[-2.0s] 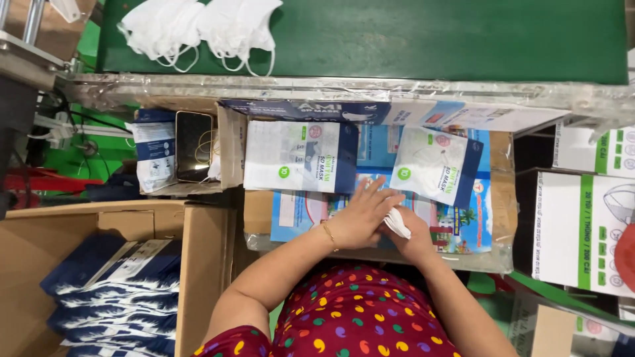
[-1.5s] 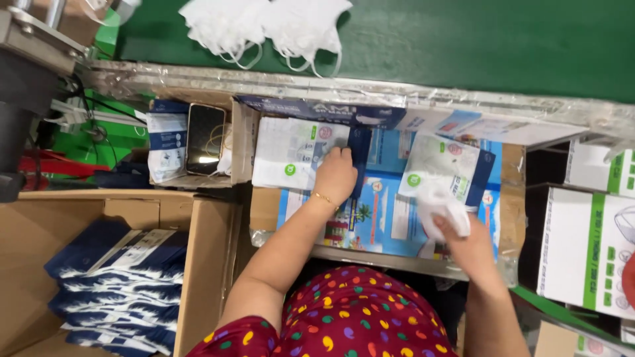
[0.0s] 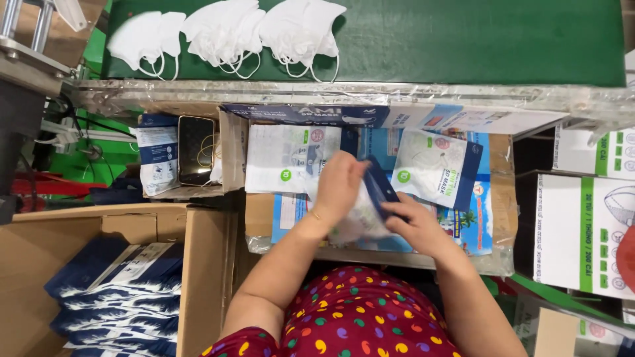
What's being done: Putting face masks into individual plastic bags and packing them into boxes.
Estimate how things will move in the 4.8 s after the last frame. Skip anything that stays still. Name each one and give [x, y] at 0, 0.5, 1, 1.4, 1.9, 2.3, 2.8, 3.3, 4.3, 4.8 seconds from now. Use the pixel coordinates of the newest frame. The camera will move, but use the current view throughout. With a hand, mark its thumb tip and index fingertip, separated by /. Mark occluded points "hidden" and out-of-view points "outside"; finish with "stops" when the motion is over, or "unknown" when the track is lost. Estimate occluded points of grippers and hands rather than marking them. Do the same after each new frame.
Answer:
stack of white face masks: [301, 32] [301, 32] [311, 12] [393, 185] [395, 215] [397, 227] [443, 206] [384, 198] hidden hidden
white and navy mask pouch: [362, 203] [370, 219] [445, 167] stops
white and navy mask pouch: [300, 159] [300, 159] [300, 159] [300, 159] [300, 159] [300, 159] [303, 163] [343, 170] [378, 218] [382, 217]
left hand: [365, 165]/[357, 169] [382, 197]/[375, 193] [308, 47]/[295, 1] [362, 199]/[374, 171] [378, 220]/[387, 188] [381, 239]/[402, 212] [343, 167]/[339, 159] [363, 198]/[357, 192] [373, 187]/[367, 181] [369, 183]/[371, 179]
right hand: [383, 224]/[383, 215] [402, 210]/[399, 205] [470, 185]/[493, 171] [404, 204]/[409, 172] [393, 222]/[388, 205] [385, 230]/[386, 213] [441, 216]/[441, 202] [384, 198]/[392, 189] [395, 223]/[392, 211] [412, 207]/[410, 208]

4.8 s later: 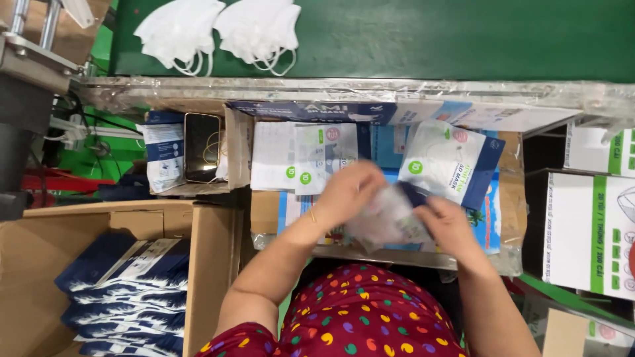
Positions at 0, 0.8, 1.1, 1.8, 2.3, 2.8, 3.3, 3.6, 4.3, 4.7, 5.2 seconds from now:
stack of white face masks: [258, 30] [404, 170] [382, 208] [483, 277] [382, 223] [420, 195] [405, 200] hidden hidden hidden hidden
stack of white face masks: [181, 30] [181, 30] [181, 30] [181, 30] [181, 30] [181, 30] [181, 30] [181, 30] [181, 30] [247, 10] [396, 184]
white and navy mask pouch: [389, 215] [452, 163] [452, 163] [452, 163] [452, 163] [452, 163] [452, 163] [452, 163] [452, 163] hidden hidden
white and navy mask pouch: [329, 157] [329, 157] [329, 157] [327, 154] [331, 152] [363, 181] [375, 219] [376, 220] [393, 221] [467, 165] [467, 157]
left hand: [377, 185]/[380, 181] [372, 198]/[381, 183] [375, 235]/[381, 181] [365, 167]/[362, 147] [362, 162]/[358, 157] [385, 211]/[380, 209] [379, 193]/[373, 184] [388, 200]/[381, 194] [387, 195]/[382, 186] [275, 39]/[238, 0] [367, 212]/[374, 195]
right hand: [421, 211]/[418, 212] [422, 221]/[441, 174] [392, 234]/[405, 200] [466, 252]/[453, 233] [406, 237]/[393, 220] [405, 199]/[410, 191] [403, 221]/[401, 206] [396, 228]/[393, 227] [424, 214]/[424, 214] [501, 180]/[523, 166] [404, 229]/[417, 179]

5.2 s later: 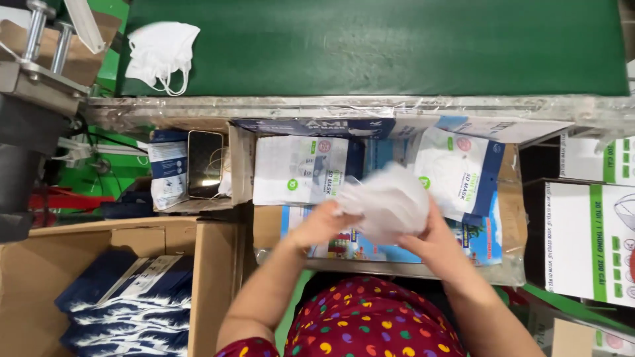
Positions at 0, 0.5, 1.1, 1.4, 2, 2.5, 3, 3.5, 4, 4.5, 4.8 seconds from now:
stack of white face masks: [389, 203] [379, 224] [414, 234] [408, 228] [383, 214] [426, 206] [394, 237] [402, 242] hidden hidden hidden
white and navy mask pouch: [306, 171] [306, 171] [309, 172] [313, 164] [356, 157] [389, 182] [381, 239] [379, 249] [388, 243] [418, 253] [456, 178]
left hand: [360, 221]/[367, 204] [368, 219]/[381, 194] [348, 179]/[348, 174] [356, 168]/[352, 160] [367, 191]/[360, 186] [381, 218]/[375, 214] [379, 212]/[380, 209] [378, 217]/[374, 220] [384, 213]/[378, 204] [392, 239]/[391, 228] [421, 172]/[386, 135]
right hand: [398, 240]/[410, 188] [374, 245]/[390, 204] [417, 246]/[419, 228] [421, 240]/[402, 218] [376, 216]/[376, 208] [410, 190]/[421, 184] [394, 245]/[395, 238] [395, 253]/[391, 243] [402, 246]/[404, 235] [401, 247]/[402, 239] [465, 175]/[466, 178]

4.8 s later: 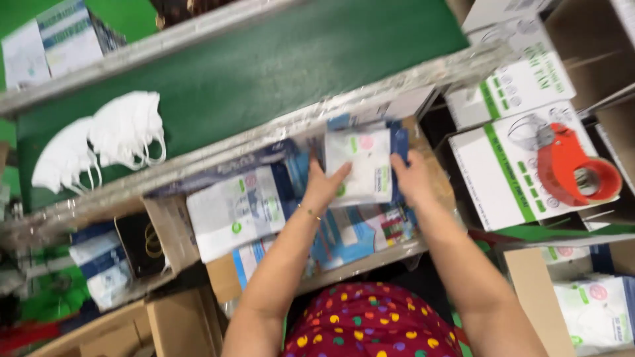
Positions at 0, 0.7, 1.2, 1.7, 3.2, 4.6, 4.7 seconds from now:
stack of filled mask pouches: [365, 169] [370, 192] [484, 253] [597, 312] [590, 342] [590, 342] hidden
white cardboard mask carton: [580, 302] [580, 302] [580, 302] outside [560, 344] [568, 335] [578, 343]
left hand: [351, 168]/[310, 145] [348, 223]/[355, 203] [446, 249]/[457, 238] [535, 301]/[551, 260] [538, 316]/[567, 314] [530, 350]/[574, 340] [540, 349]/[584, 323]
right hand: [392, 158]/[395, 159] [391, 227]/[425, 182] [501, 326]/[504, 285] outside outside [607, 304]/[602, 299] [585, 317]/[608, 310]

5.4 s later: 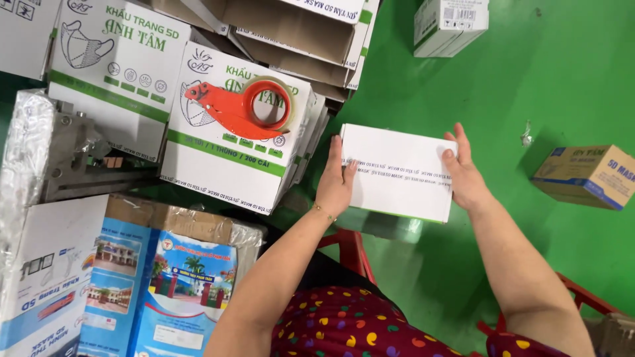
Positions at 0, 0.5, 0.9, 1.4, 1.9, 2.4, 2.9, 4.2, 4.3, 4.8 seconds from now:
white cardboard mask carton: [397, 174] [396, 183] [383, 179] [401, 174] [379, 181] [382, 187] [387, 186] [396, 185] stops
orange tape dispenser: [243, 107] [243, 107] [243, 107] [240, 109] [410, 157] [420, 175] [417, 183] [493, 216] [486, 211] [469, 169]
left hand: [355, 163]/[336, 137] [350, 163]/[342, 141] [371, 200]/[380, 172] [396, 221]/[392, 183] [394, 222]/[392, 183] [368, 160]/[384, 163] [320, 151]/[325, 157] [368, 224]/[353, 160] [371, 223]/[352, 160] [361, 187]/[341, 153]
right hand: [445, 148]/[456, 125] [441, 166]/[454, 147] [421, 169]/[420, 144] [269, 153]/[255, 109] [432, 153]/[420, 137] [434, 180]/[426, 156] [426, 187]/[418, 167] [492, 211]/[493, 200] [484, 206]/[482, 202] [464, 178]/[481, 163]

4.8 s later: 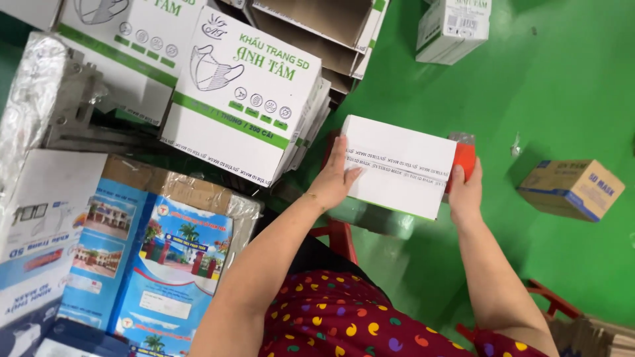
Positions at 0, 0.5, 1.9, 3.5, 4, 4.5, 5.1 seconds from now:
white cardboard mask carton: [397, 167] [361, 168] [406, 152] outside stops
orange tape dispenser: [462, 161] [417, 138] [237, 59] stops
empty open cardboard carton: hidden hidden outside [439, 100] [369, 128] [367, 125] [366, 136]
left hand: [361, 168]/[342, 135] [374, 192]/[377, 165] [369, 171]/[357, 135] [338, 220]/[360, 201] [336, 204]/[352, 183] [342, 174]/[355, 164] [336, 175]/[347, 168]
right hand: [458, 167]/[474, 154] [402, 167]/[408, 140] [431, 164]/[416, 165] [508, 134]/[510, 114] [433, 159]/[427, 156] [401, 180]/[400, 165] [374, 183]/[360, 181]

